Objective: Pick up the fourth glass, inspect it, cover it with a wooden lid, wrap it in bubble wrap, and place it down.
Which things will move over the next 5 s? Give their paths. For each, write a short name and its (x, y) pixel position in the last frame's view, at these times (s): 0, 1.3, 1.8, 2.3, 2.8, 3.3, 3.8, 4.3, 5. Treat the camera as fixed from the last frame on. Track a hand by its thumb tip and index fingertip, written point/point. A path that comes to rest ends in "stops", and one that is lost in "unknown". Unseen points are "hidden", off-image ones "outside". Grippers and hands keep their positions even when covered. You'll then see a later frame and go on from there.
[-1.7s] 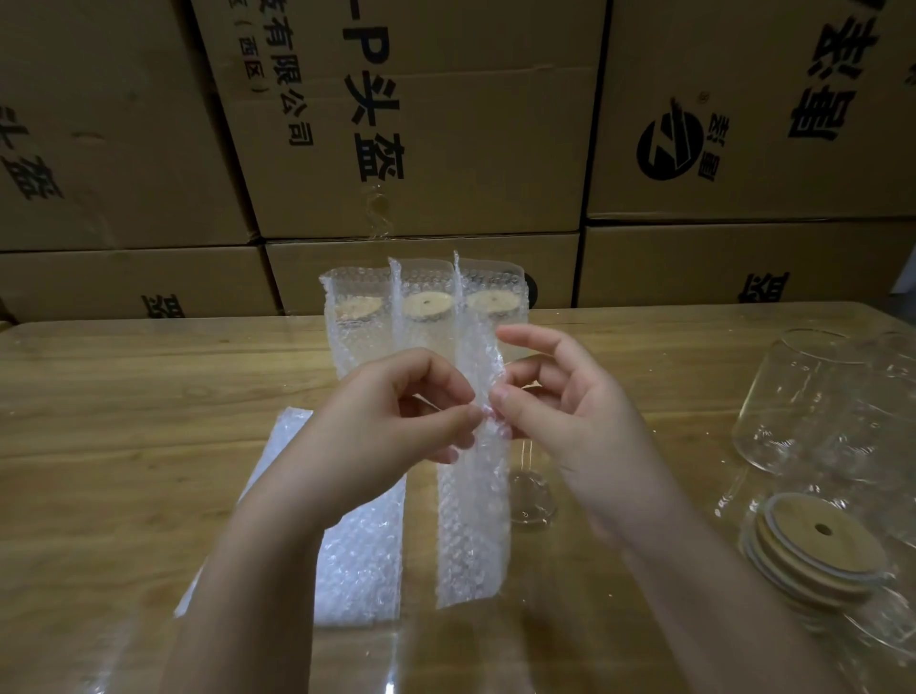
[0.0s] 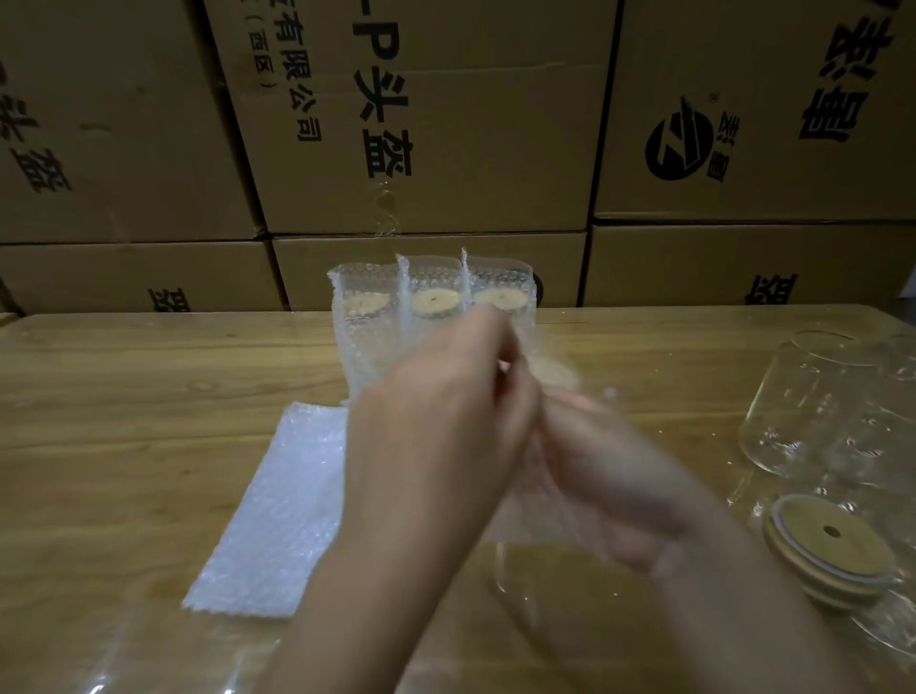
bubble wrap bag: (544, 479) (476, 432) (479, 446) (502, 460) (482, 487) (491, 483) (495, 477) (489, 451) (490, 454)
glass with wooden lid: (547, 408) (655, 249) (562, 339) (541, 411) (492, 461) (491, 460) (492, 458) (511, 451) (492, 454)
left hand: (524, 361)/(511, 371) (431, 376)/(430, 352) (428, 360)/(429, 369) (484, 369)/(479, 383) (445, 384)/(451, 393) (518, 446)/(481, 419) (481, 456)/(476, 431) (423, 393)/(420, 397) (438, 387)/(436, 390)
right hand: (483, 402)/(442, 387) (721, 258)/(796, 253) (575, 347)/(653, 274) (530, 421)/(567, 326) (469, 472)/(493, 410) (507, 407)/(517, 374) (541, 369)/(506, 387) (615, 321)/(548, 334) (571, 375)/(561, 382)

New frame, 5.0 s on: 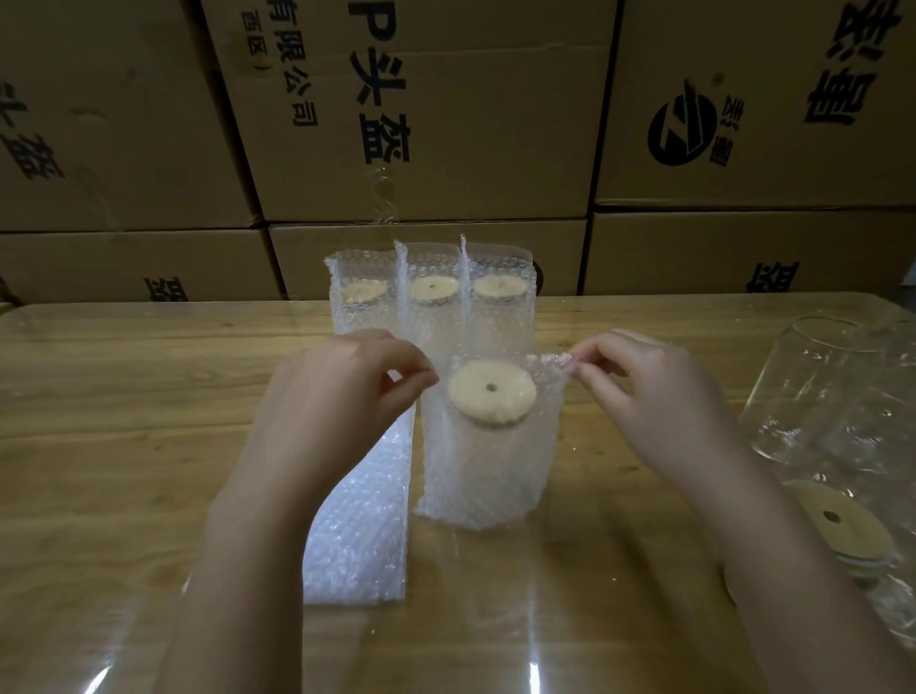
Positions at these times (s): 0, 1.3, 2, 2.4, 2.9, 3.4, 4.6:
bubble wrap bag: (490, 441) (510, 450) (514, 438) (513, 445) (494, 424) (622, 313) (567, 319)
glass with wooden lid: (491, 441) (511, 447) (515, 435) (514, 448) (508, 429) (634, 325) (567, 332)
left hand: (437, 373)/(434, 377) (446, 360)/(449, 366) (439, 346)/(447, 345) (489, 463)/(474, 347) (460, 395)/(477, 387) (461, 429)/(472, 437) (472, 447)/(479, 447)
right hand: (571, 361)/(561, 368) (593, 357)/(583, 363) (596, 345)/(580, 340) (562, 458)/(565, 325) (492, 448)/(519, 363) (599, 307)/(640, 270) (553, 330)/(624, 304)

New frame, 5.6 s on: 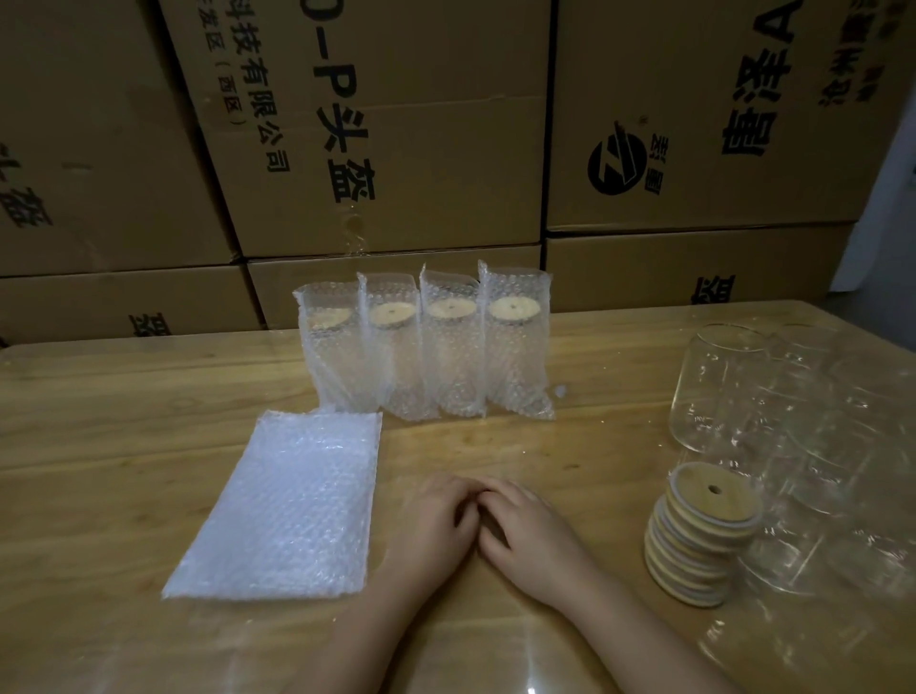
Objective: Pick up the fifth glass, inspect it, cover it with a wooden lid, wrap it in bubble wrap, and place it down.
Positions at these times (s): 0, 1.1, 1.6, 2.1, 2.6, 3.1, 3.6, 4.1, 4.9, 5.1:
clear drinking glass: (713, 389) (704, 397) (542, 374) (427, 423) (431, 416) (462, 437) (418, 420) (430, 418) (426, 425) (416, 416)
left hand: (471, 501)/(492, 482) (459, 487)/(468, 498) (443, 466)/(456, 456) (380, 432)/(441, 455) (376, 434)/(434, 446) (403, 439)/(447, 453) (372, 432)/(439, 450) (382, 435)/(430, 447) (380, 439)/(437, 457) (370, 438)/(428, 450)
right hand: (473, 518)/(464, 490) (667, 360)/(690, 377) (559, 338)/(555, 368) (463, 408)/(450, 409) (452, 421)/(456, 344) (443, 394)/(459, 336) (426, 413)/(431, 350) (435, 402)/(435, 342) (418, 413)/(444, 331) (424, 399)/(445, 336)

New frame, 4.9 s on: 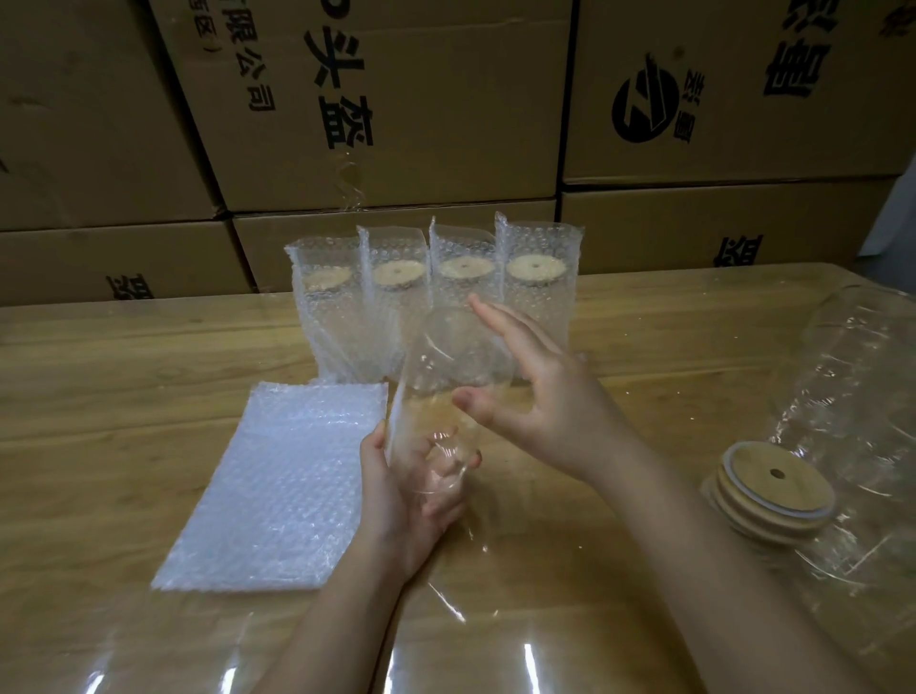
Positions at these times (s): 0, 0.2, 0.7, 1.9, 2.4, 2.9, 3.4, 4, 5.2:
clear drinking glass: (447, 401) (433, 390) (455, 388) (460, 423) (464, 436) (460, 430) (521, 360) (468, 337) (479, 377)
left hand: (391, 415)/(455, 434) (379, 414)/(443, 426) (386, 414)/(436, 418) (406, 416)/(441, 407) (403, 418)/(447, 399) (404, 416)/(424, 413) (539, 396)/(496, 346) (448, 318)/(468, 315) (506, 297)/(436, 232)
right hand: (442, 389)/(467, 291) (446, 372)/(467, 297) (484, 365)/(478, 305) (441, 428)/(471, 344) (466, 478)/(440, 374) (449, 459)/(438, 354) (521, 297)/(545, 263) (456, 364)/(441, 298) (500, 311)/(507, 240)

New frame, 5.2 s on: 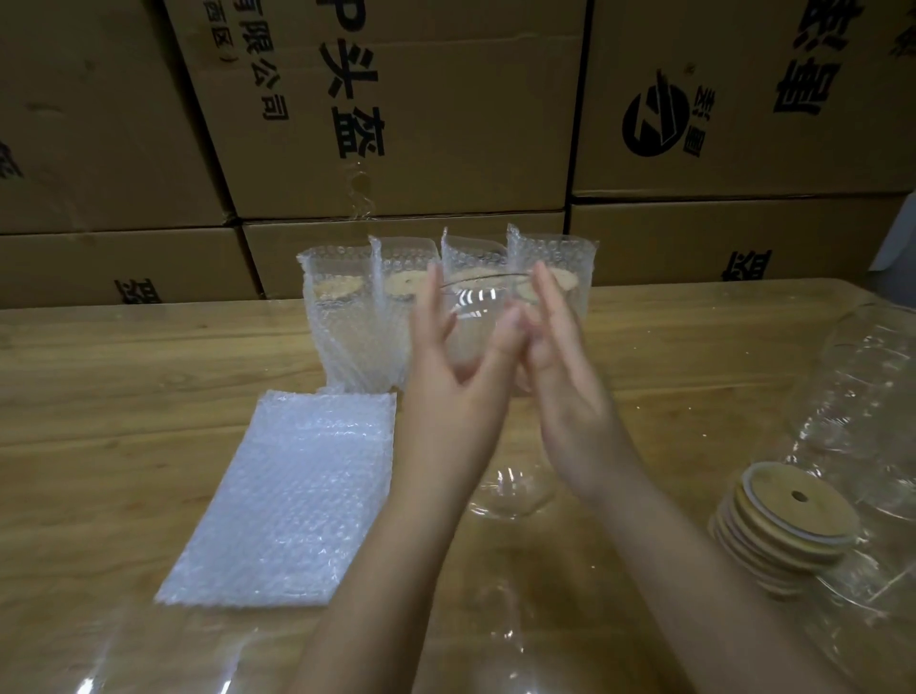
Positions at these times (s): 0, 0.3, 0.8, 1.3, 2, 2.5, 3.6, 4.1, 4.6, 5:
clear drinking glass: (498, 393) (423, 366) (468, 415) (520, 394) (521, 371) (527, 379) (533, 432) (530, 437) (508, 436) (517, 436)
round wooden lid: (799, 499) (799, 499) (799, 499) (799, 499) (799, 499) (799, 499) (784, 507) (774, 501) (728, 471) (635, 341)
left hand: (529, 313)/(456, 245) (348, 299)/(393, 305) (411, 307)/(479, 301) (474, 317)/(506, 299) (559, 384)/(451, 277) (578, 423)/(528, 309) (579, 458)/(518, 346) (582, 467)/(524, 355) (555, 445)/(489, 357) (561, 439)/(490, 348)
right hand: (521, 327)/(528, 254) (418, 420)/(389, 379) (456, 373)/(436, 302) (577, 308)/(537, 280) (492, 371)/(455, 382) (597, 318)/(544, 307) (727, 526)/(703, 440) (726, 505)/(679, 436) (680, 467)/(658, 419) (611, 345)/(592, 304)

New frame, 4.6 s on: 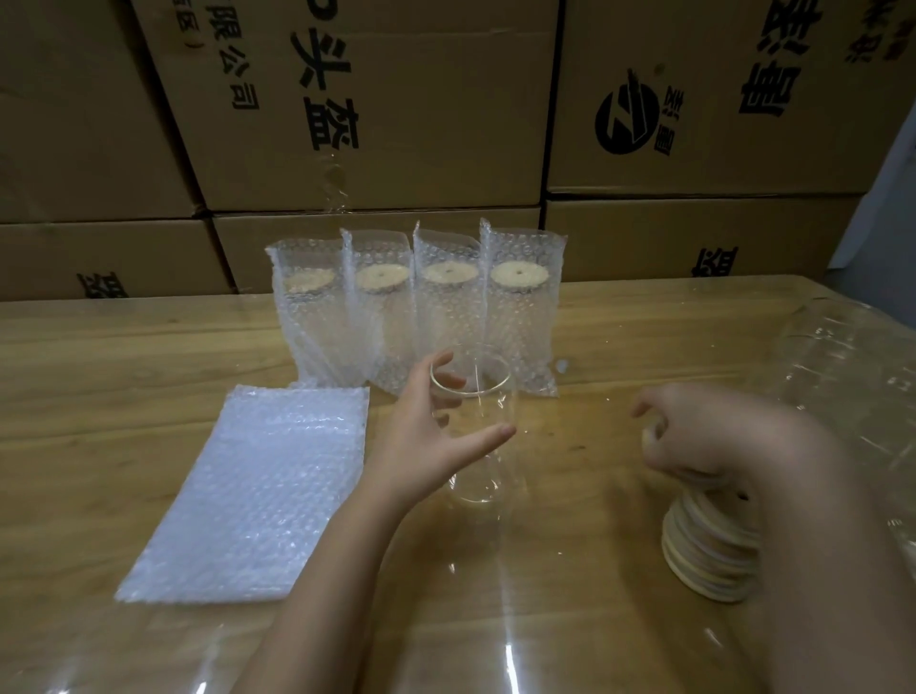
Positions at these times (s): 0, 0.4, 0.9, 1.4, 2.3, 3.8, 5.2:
clear drinking glass: (475, 426) (484, 426) (482, 429) (480, 430) (487, 445) (470, 435) (470, 435)
round wooden lid: (687, 458) (593, 331) (482, 359) (482, 362) (496, 362) (474, 363) (474, 363)
bubble wrap bag: (258, 491) (258, 491) (258, 491) (258, 491) (258, 491) (333, 395) (409, 305)
left hand: (520, 434)/(459, 349) (526, 429)/(459, 340) (516, 423)/(475, 350) (476, 370)/(456, 322) (515, 383)/(507, 352) (257, 346)/(310, 364) (323, 248)/(273, 142)
right hand: (642, 455)/(623, 409) (571, 335)/(554, 295) (477, 375)/(483, 353) (455, 407)/(494, 347) (460, 443)/(474, 394) (518, 316)/(530, 248) (513, 312)/(473, 305)

